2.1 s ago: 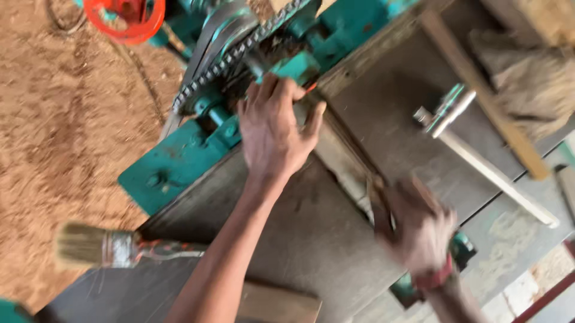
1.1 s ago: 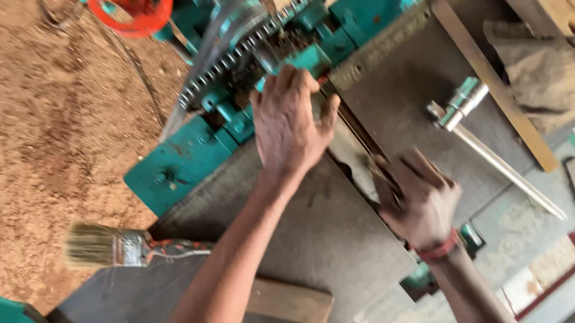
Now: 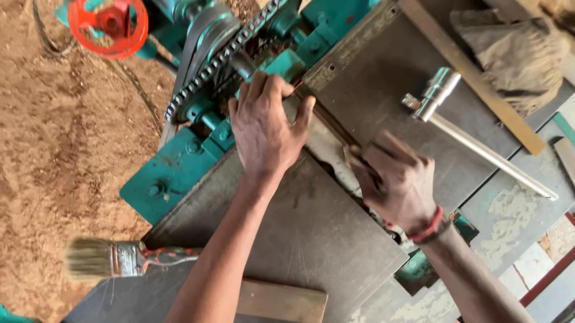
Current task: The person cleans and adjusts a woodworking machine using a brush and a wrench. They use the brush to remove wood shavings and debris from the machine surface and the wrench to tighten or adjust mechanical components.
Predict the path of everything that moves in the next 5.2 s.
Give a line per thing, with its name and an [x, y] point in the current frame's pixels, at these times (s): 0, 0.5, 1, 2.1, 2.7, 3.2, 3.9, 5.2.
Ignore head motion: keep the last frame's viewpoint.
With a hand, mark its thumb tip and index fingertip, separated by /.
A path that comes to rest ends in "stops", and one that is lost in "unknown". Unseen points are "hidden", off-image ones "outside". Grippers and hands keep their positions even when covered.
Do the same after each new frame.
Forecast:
folded piece of brown sandpaper: [363, 165] [393, 190] [355, 158] [399, 192] [420, 210] [409, 189] [392, 183] [395, 186]
steel cylindrical cutter head: [340, 156] [350, 158] [337, 156] [356, 168] [363, 169] [358, 172] [358, 168] [350, 163]
left hand: [312, 100]/[288, 95] [313, 99]/[288, 93] [308, 101]/[285, 93] [312, 100]/[288, 95] [319, 100]/[294, 96] [319, 105]/[293, 103] [306, 112]/[290, 112] [298, 109]/[282, 98]
right hand: [363, 167]/[365, 161] [379, 174]/[381, 175] [358, 164]/[363, 159] [380, 180]/[380, 173] [422, 204]/[412, 200] [396, 188]/[399, 183] [379, 180]/[391, 179] [363, 176]/[379, 167]

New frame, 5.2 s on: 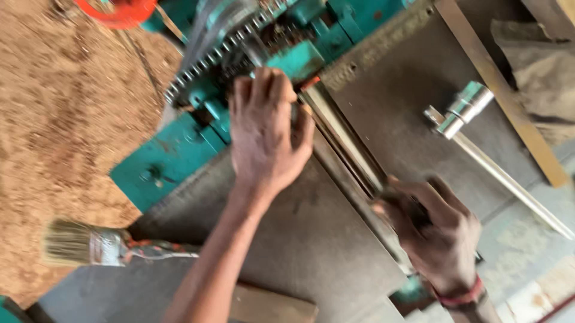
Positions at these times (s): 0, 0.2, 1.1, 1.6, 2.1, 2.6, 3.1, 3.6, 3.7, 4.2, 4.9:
folded piece of brown sandpaper: [404, 203] [387, 178] [388, 164] [406, 196] [394, 174] [392, 164] [404, 187] [384, 164] [397, 174] [396, 161] [521, 205]
steel cylindrical cutter head: [358, 170] [358, 171] [359, 160] [368, 183] [364, 170] [363, 166] [367, 177] [359, 175] [368, 172] [367, 161] [382, 177]
left hand: [308, 105]/[292, 91] [312, 106]/[295, 97] [308, 99]/[295, 91] [309, 99]/[295, 90] [310, 99]/[298, 93] [306, 97]/[293, 94] [305, 95]/[294, 92] [306, 97]/[293, 93] [310, 97]/[298, 91] stops
right hand: [370, 186]/[389, 179] [372, 183]/[388, 174] [375, 174]/[387, 164] [380, 186]/[393, 179] [376, 173]/[389, 164] [378, 170]/[390, 162] [373, 182]/[389, 167] [376, 166]/[385, 162] [379, 172]/[389, 164] [370, 170]/[389, 148] [526, 249]/[511, 220]

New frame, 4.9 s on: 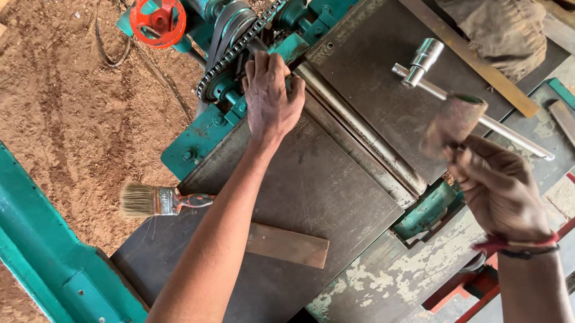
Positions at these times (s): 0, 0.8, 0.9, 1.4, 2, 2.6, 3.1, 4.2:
folded piece of brown sandpaper: [455, 124] [372, 153] [373, 156] [374, 144] [365, 132] [383, 148] [353, 120] [349, 120]
steel cylindrical cutter head: [358, 135] [347, 130] [345, 132] [346, 132] [342, 132] [346, 132] [342, 132] [344, 138]
left hand: [293, 80]/[284, 77] [294, 82]/[284, 79] [294, 83]/[284, 80] [303, 88]/[286, 79] [306, 92]/[286, 80] [311, 93]/[286, 79] [309, 90]/[288, 80] [304, 91]/[286, 83]
right hand: [464, 154]/[455, 139] [361, 149]/[370, 146] [362, 150]/[371, 149] [363, 149]/[364, 136] [352, 134]/[357, 121] [358, 147]/[387, 147] [340, 128]/[359, 120] [338, 129]/[358, 123]

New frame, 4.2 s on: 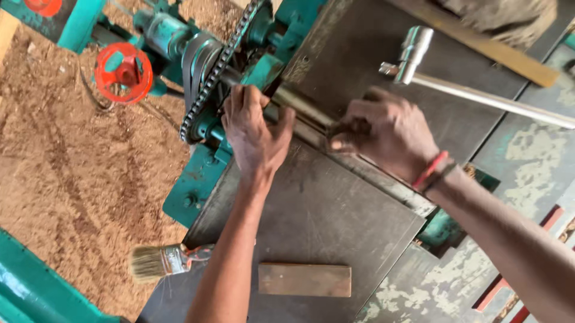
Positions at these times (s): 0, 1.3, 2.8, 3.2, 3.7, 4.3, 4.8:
folded piece of brown sandpaper: [349, 129] [379, 145] [371, 138] [362, 125] [335, 115] [417, 92] [434, 175]
steel cylindrical cutter head: [346, 153] [355, 149] [351, 144] [343, 135] [355, 149] [361, 145] [356, 146]
right hand: [337, 143]/[361, 130] [358, 146]/[380, 133] [352, 147]/[379, 135] [344, 140]/[380, 123] [328, 132]/[362, 107] [411, 115]/[416, 109] [429, 178]/[429, 173]

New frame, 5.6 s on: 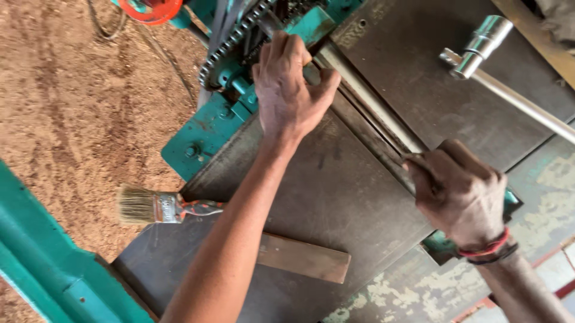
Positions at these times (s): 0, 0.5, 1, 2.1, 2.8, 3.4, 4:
folded piece of brown sandpaper: [422, 170] [424, 170] [437, 153] [432, 184] [388, 145] [385, 142] [424, 171]
steel cylindrical cutter head: [373, 127] [379, 127] [379, 125] [372, 126] [362, 116] [364, 114] [378, 121]
left hand: [324, 67]/[302, 63] [317, 66]/[301, 64] [328, 69]/[305, 60] [357, 82]/[310, 50] [356, 81]/[308, 46] [362, 80]/[307, 53] [361, 77]/[310, 53]
right hand: [410, 157]/[414, 160] [411, 157]/[422, 166] [418, 157]/[422, 156] [425, 171]/[429, 168] [388, 140]/[382, 129] [385, 144]/[385, 135] [413, 157]/[403, 142]

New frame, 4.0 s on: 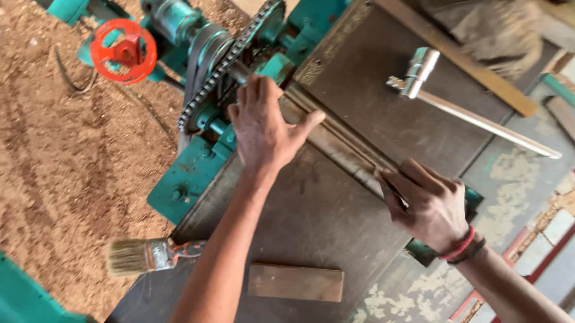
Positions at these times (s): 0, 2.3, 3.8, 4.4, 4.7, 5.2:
paintbrush with orange-patterned handle: [162, 254] hidden [174, 244] [420, 128] [294, 36] [443, 124]
folded piece of brown sandpaper: [392, 187] [458, 178] [507, 189] stops
steel cylindrical cutter head: [345, 149] [445, 190] [369, 187] [369, 187] [363, 159] [349, 150]
left hand: [325, 113]/[278, 97] [408, 184]/[404, 152] [212, 231]/[202, 218] [295, 121]/[279, 110] [279, 98]/[271, 91] [277, 104]/[267, 77]
right hand: [380, 176]/[369, 164] [444, 178]/[447, 163] [428, 204]/[427, 197] [395, 128]/[385, 118] [281, 37]/[284, 27] [425, 138]/[443, 143]

